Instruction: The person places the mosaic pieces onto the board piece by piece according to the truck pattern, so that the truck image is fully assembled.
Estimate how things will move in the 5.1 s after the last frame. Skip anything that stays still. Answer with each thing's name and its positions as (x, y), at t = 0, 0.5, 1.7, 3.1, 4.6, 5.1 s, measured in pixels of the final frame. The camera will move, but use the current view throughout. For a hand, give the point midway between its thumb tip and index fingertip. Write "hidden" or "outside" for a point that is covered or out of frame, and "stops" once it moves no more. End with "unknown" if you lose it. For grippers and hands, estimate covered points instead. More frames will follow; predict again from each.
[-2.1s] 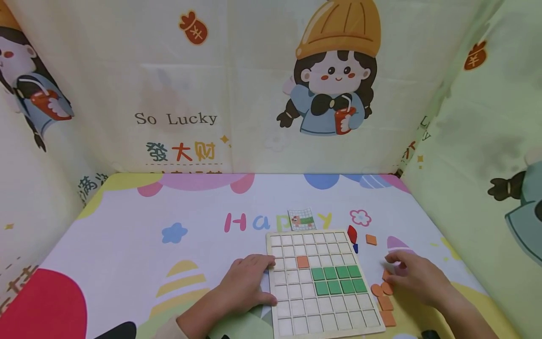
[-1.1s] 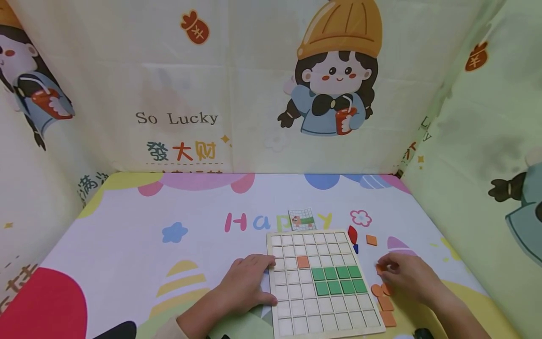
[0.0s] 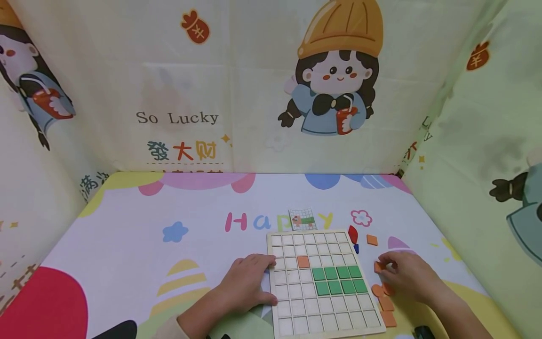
orange square tile: (379, 266) (374, 264) (324, 266) (305, 274) stops
right hand: (381, 272) (374, 270) (324, 271) (306, 280) (314, 273) (339, 270)

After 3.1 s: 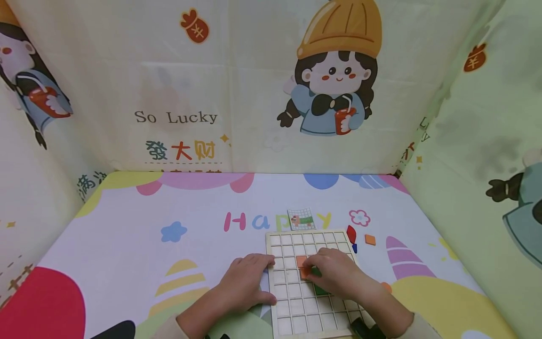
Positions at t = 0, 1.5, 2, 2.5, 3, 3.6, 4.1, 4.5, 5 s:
right hand: (305, 280) (313, 273) (337, 270) (357, 275) (372, 283) (383, 290) (383, 293) (383, 301) (381, 302)

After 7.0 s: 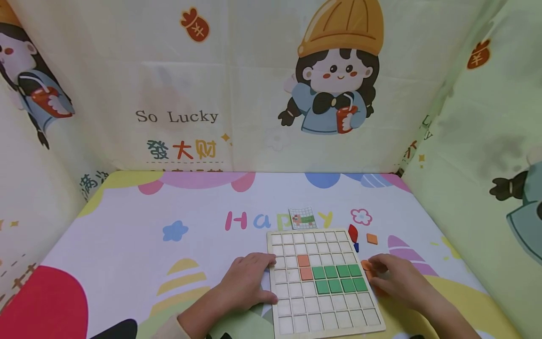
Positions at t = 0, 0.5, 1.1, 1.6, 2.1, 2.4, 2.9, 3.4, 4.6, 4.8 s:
orange square tile: (371, 275) (372, 273) (373, 272) (373, 272) (370, 265) (357, 265) (330, 271) (314, 279) (310, 290) (310, 290)
right hand: (370, 276) (372, 276) (374, 275) (376, 276) (370, 271) (357, 270) (330, 275) (315, 284) (311, 296) (310, 296)

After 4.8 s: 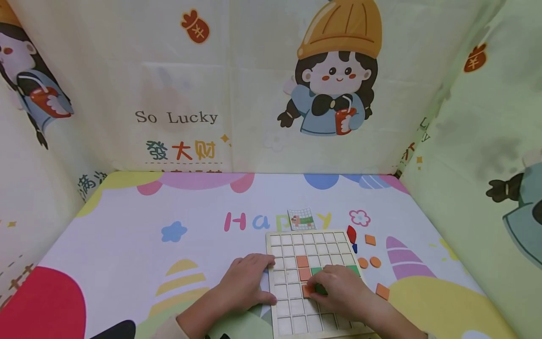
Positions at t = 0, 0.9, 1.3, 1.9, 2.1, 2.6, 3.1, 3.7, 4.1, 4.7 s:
right hand: (308, 297) (308, 296) (308, 297) (307, 297) (309, 296) (327, 284) (349, 283) (376, 286) (383, 292) (382, 292)

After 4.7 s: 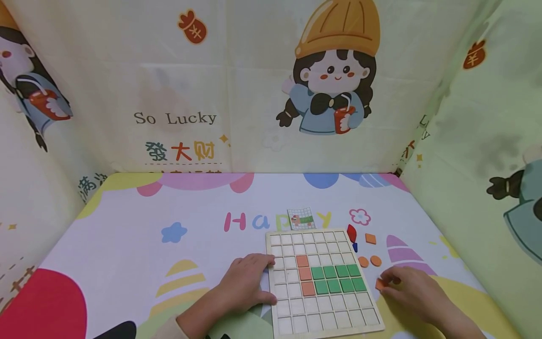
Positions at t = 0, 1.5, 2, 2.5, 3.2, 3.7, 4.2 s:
orange square tile: (382, 284) (380, 280) (367, 273) (347, 273) (321, 273) (309, 277) (301, 280)
right hand: (383, 291) (381, 286) (368, 279) (348, 279) (322, 278) (309, 282) (301, 285)

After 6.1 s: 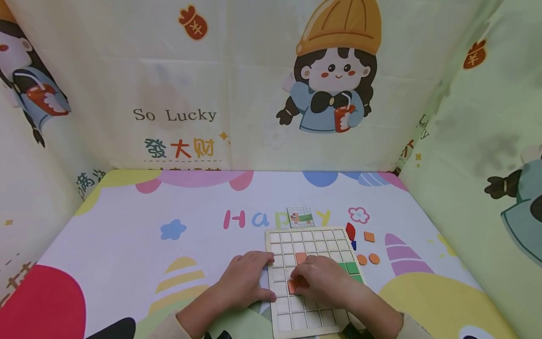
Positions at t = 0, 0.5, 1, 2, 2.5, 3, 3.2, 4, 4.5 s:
orange square tile: (369, 236) (369, 236) (369, 236) (369, 236) (370, 238) (369, 241) (366, 241) (336, 247) (313, 261)
right hand: (293, 290) (304, 276) (339, 253) (370, 244) (373, 243) (373, 244) (369, 244) (338, 252) (314, 267)

